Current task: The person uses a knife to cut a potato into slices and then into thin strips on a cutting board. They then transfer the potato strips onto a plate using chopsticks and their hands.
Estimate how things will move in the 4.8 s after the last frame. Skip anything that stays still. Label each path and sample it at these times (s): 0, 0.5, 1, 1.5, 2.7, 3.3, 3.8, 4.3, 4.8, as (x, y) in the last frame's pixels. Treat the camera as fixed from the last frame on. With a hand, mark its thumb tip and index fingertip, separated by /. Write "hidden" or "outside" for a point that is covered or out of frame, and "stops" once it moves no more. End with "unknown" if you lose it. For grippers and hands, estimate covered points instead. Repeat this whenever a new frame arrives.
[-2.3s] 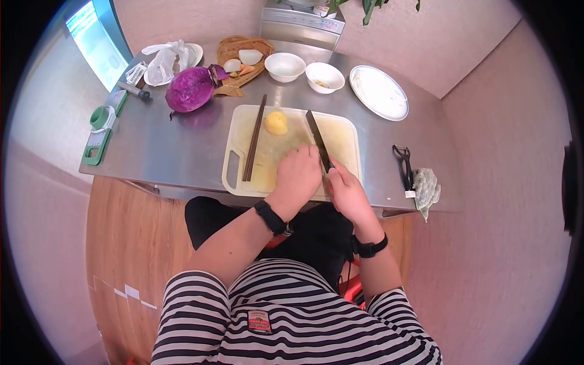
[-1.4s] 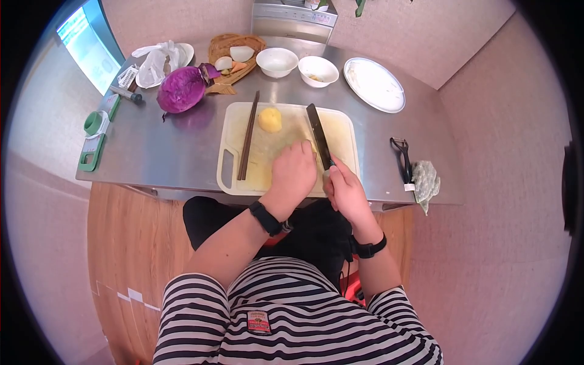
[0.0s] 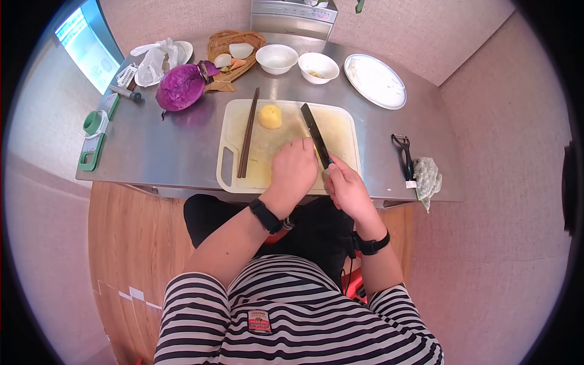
right hand: (331, 167)/(323, 156) (327, 160)/(325, 141) (331, 169)/(325, 159) (330, 163)/(321, 152) (329, 165)/(322, 156) (325, 162)/(322, 151) (326, 164)/(323, 153) (328, 166)/(324, 158) (328, 163)/(324, 153)

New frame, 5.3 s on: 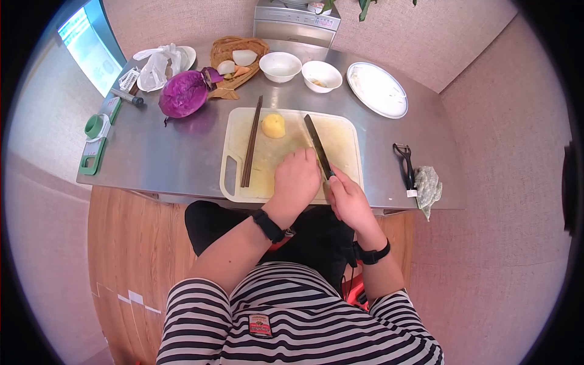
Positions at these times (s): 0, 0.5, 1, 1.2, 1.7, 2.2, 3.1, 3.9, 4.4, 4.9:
right hand: (332, 178)/(325, 168) (331, 173)/(326, 165) (328, 163)/(318, 154) (330, 169)/(321, 159) stops

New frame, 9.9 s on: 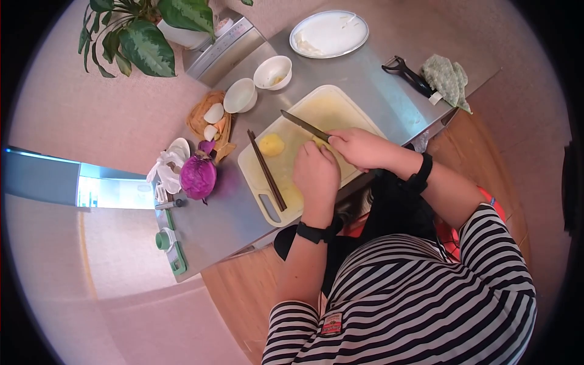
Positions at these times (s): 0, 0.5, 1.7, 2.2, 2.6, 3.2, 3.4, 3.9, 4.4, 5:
peeled potato piece: (319, 143) (319, 144) (318, 144) (317, 143) (316, 141) (315, 139) (307, 139) (308, 138) (308, 136) hidden
left hand: (324, 148)/(316, 150) (323, 148)/(315, 150) (322, 148)/(315, 150) (321, 149)/(314, 151) (335, 153)/(321, 149) (321, 147)/(305, 140) (312, 145)/(299, 140) (309, 145)/(299, 140) (309, 145)/(298, 137) (310, 141)/(305, 141)
right hand: (334, 139)/(327, 139) (338, 143)/(330, 141) (339, 143)/(329, 141) (332, 142)/(327, 147) (333, 144)/(328, 150) (337, 142)/(339, 152) (337, 142)/(330, 144) (336, 145)/(329, 133) (331, 145)/(320, 133) (330, 147)/(319, 133)

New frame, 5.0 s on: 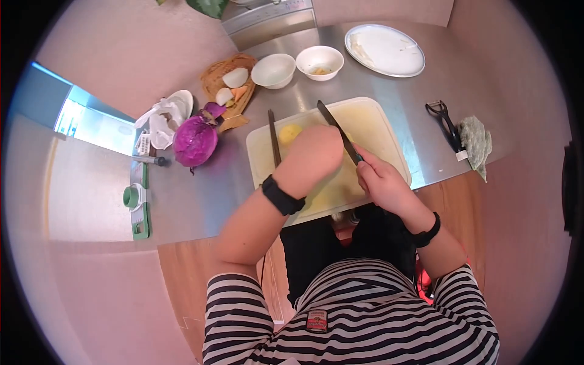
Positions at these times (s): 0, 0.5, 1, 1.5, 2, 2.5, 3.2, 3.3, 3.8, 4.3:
kitchen knife with dark blade: (348, 146) (351, 148) (349, 149) (344, 149) (338, 143) (345, 147) (342, 146) (340, 144) (336, 142) (343, 148)
right hand: (361, 164)/(351, 145) (363, 164)/(349, 148) (362, 166)/(349, 150) (357, 166)/(351, 149) (348, 158)/(343, 141) (356, 166)/(347, 148) (354, 164)/(347, 150) (352, 162)/(347, 149) (346, 156)/(341, 143) (353, 163)/(342, 149)

